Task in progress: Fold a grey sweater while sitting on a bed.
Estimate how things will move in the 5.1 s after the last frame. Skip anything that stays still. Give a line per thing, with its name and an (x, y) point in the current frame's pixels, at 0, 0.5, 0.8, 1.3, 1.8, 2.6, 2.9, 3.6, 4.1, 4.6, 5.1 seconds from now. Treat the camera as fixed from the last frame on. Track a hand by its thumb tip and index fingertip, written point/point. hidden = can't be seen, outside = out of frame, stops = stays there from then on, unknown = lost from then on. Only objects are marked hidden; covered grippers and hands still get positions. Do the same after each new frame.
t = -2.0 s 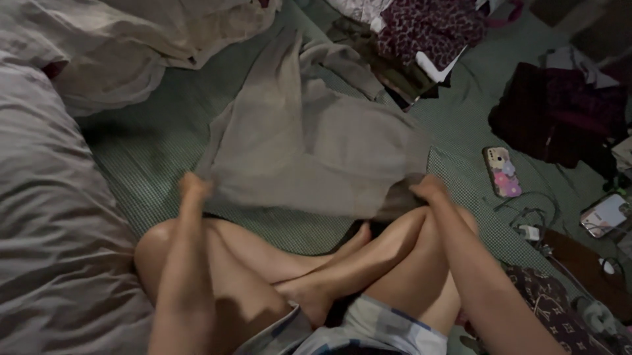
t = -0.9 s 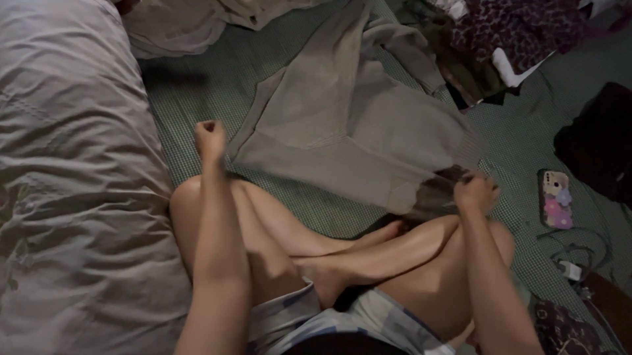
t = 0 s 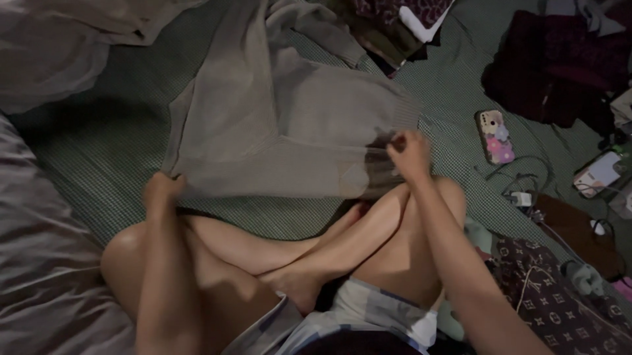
grey knit sweater: (286, 123) (286, 126) (289, 122) (284, 121) (279, 114) (272, 122) (271, 124) (274, 124) stops
left hand: (182, 179)/(168, 183) (180, 178)/(170, 184) (182, 177)/(171, 181) (177, 180)/(166, 185) (235, 175)/(224, 165) (216, 164)/(207, 169) (209, 169)/(207, 176) (183, 170)/(190, 168) (182, 165)/(189, 163) (196, 166)/(190, 165) (194, 162)/(186, 160)
right hand: (388, 146)/(396, 138) (352, 193)/(358, 172) (355, 188)/(358, 179) (351, 182)/(355, 174) (344, 162)/(345, 156) (245, 56)/(253, 51) (269, 40)/(262, 28) (332, 130)/(332, 124) (407, 143)/(401, 138) (417, 138)/(411, 134) (410, 151)/(403, 149)

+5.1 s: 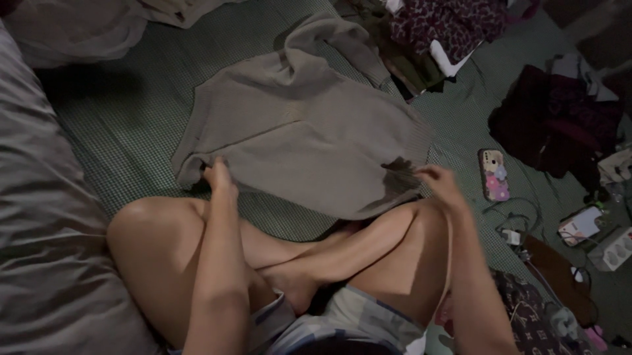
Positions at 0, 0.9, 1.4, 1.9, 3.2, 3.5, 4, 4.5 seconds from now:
grey knit sweater: (304, 131) (297, 132) (295, 131) (296, 132) (310, 133) (306, 104) (308, 106) (321, 113)
left hand: (221, 156)/(213, 154) (224, 164)/(199, 157) (193, 160)/(188, 159) (206, 157)/(188, 157) (233, 148)/(217, 140) (222, 116)/(205, 108) (215, 136)/(192, 125) (193, 142)/(191, 150)
right hand: (423, 173)/(416, 170) (395, 168)/(400, 168) (378, 159)/(387, 161) (367, 172)/(383, 164) (385, 194)/(397, 184) (395, 121)/(412, 108) (426, 150)/(432, 148) (442, 160)/(447, 154)

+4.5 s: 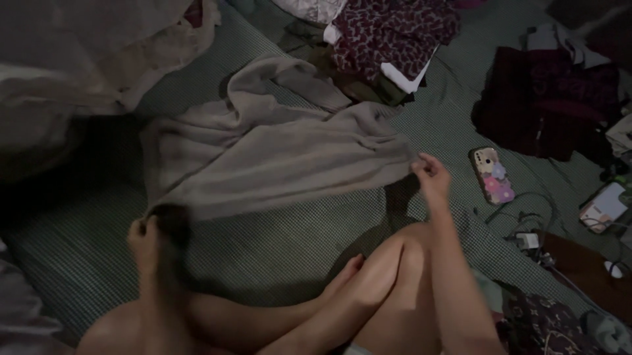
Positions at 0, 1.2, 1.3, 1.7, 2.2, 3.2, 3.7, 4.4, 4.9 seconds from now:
grey knit sweater: (276, 150) (269, 155) (267, 153) (261, 156) (262, 161) (268, 170) (263, 174) (262, 173) (259, 170)
left hand: (153, 216)/(155, 223) (168, 226)/(154, 234) (164, 226)/(139, 233) (155, 225)/(130, 231) (156, 231)/(142, 232) (215, 221)/(195, 206) (289, 218)/(282, 194) stops
right hand: (414, 163)/(418, 154) (410, 177)/(411, 183) (407, 171)/(406, 183) (395, 178)/(403, 183) (393, 189)/(399, 182) (396, 159)/(400, 166) (382, 125)/(395, 125) (337, 140)/(335, 132) (307, 117)/(316, 102)

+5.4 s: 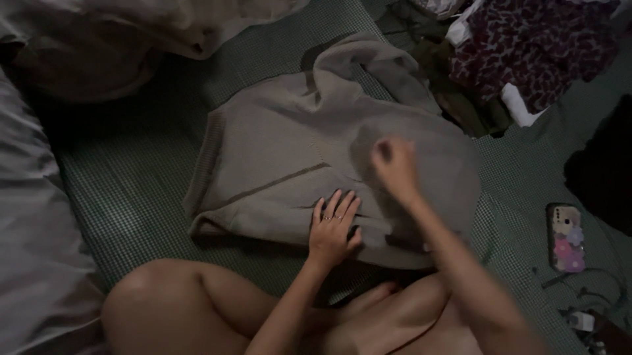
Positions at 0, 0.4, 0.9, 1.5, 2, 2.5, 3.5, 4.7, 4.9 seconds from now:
grey knit sweater: (334, 166) (337, 158) (337, 160) (340, 156) (339, 157) (341, 153) (345, 161) (345, 159) (336, 163)
left hand: (357, 227)/(355, 199) (329, 222)/(308, 196) (297, 214)/(255, 201) (297, 213)/(257, 198) (298, 209)/(257, 193) (298, 209)/(258, 191) (268, 196)/(258, 175) (289, 179)/(269, 156) (317, 201)/(316, 172)
right hand: (374, 152)/(378, 148) (357, 164)/(364, 163) (382, 166)/(395, 166) (413, 196)/(424, 187) (454, 220)/(458, 217) (434, 253)/(434, 239) (468, 231)/(470, 221) (461, 226)/(469, 215) (463, 218)/(482, 206)

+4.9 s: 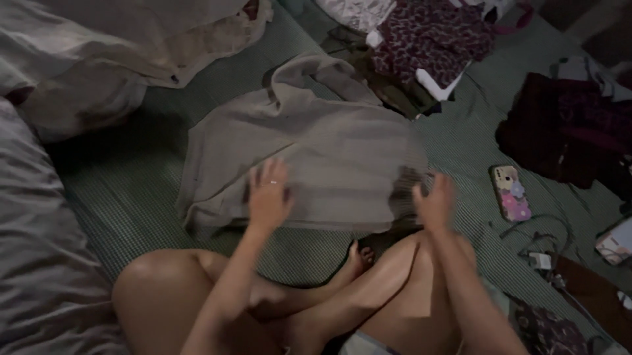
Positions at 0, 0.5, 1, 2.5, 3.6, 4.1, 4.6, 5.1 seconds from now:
grey knit sweater: (304, 156) (304, 156) (304, 156) (308, 164) (304, 166) (308, 166) (291, 166) (302, 192)
left hand: (291, 190)/(285, 165) (278, 198)/(260, 171) (232, 188)/(215, 170) (269, 210)/(260, 186) (295, 201)/(289, 175) (293, 204)/(289, 178) (292, 204)/(288, 179) (278, 199)/(259, 183)
right hand: (416, 187)/(430, 174) (321, 204)/(324, 175) (335, 188)/(339, 165) (403, 191)/(405, 181) (327, 199)/(331, 173) (312, 75)/(318, 85) (339, 108)/(328, 107) (334, 217)/(331, 213)

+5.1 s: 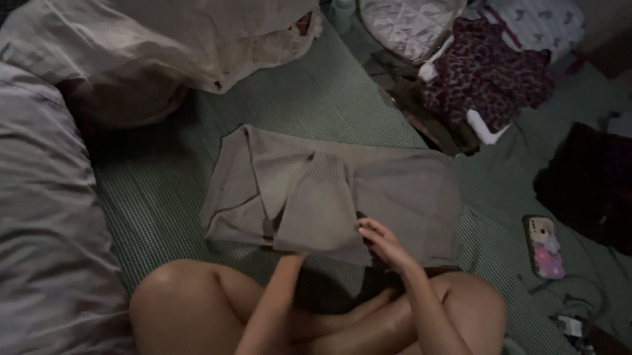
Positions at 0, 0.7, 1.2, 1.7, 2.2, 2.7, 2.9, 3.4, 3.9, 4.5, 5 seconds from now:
grey knit sweater: (334, 201) (343, 201) (341, 209) (347, 210) (347, 210) (348, 213) (336, 211) (344, 212) (349, 217) (340, 219) (333, 212)
left hand: (308, 205)/(292, 187) (270, 164)/(260, 166) (248, 157)/(249, 167) (265, 151)/(259, 153) (259, 153)/(261, 159) (260, 162)/(264, 171) (258, 160)/(259, 167) (355, 203)/(334, 169) (323, 202)/(329, 196) (258, 164)/(233, 165) (250, 157)/(233, 157)
right hand: (362, 231)/(358, 227) (439, 172)/(455, 150) (471, 210)/(471, 200) (482, 218)/(489, 213) (473, 213)/(488, 209) (325, 244)/(335, 230) (334, 304)/(324, 282) (421, 219)/(419, 215) (460, 221)/(461, 228) (430, 196)/(442, 191) (437, 189)/(446, 191)

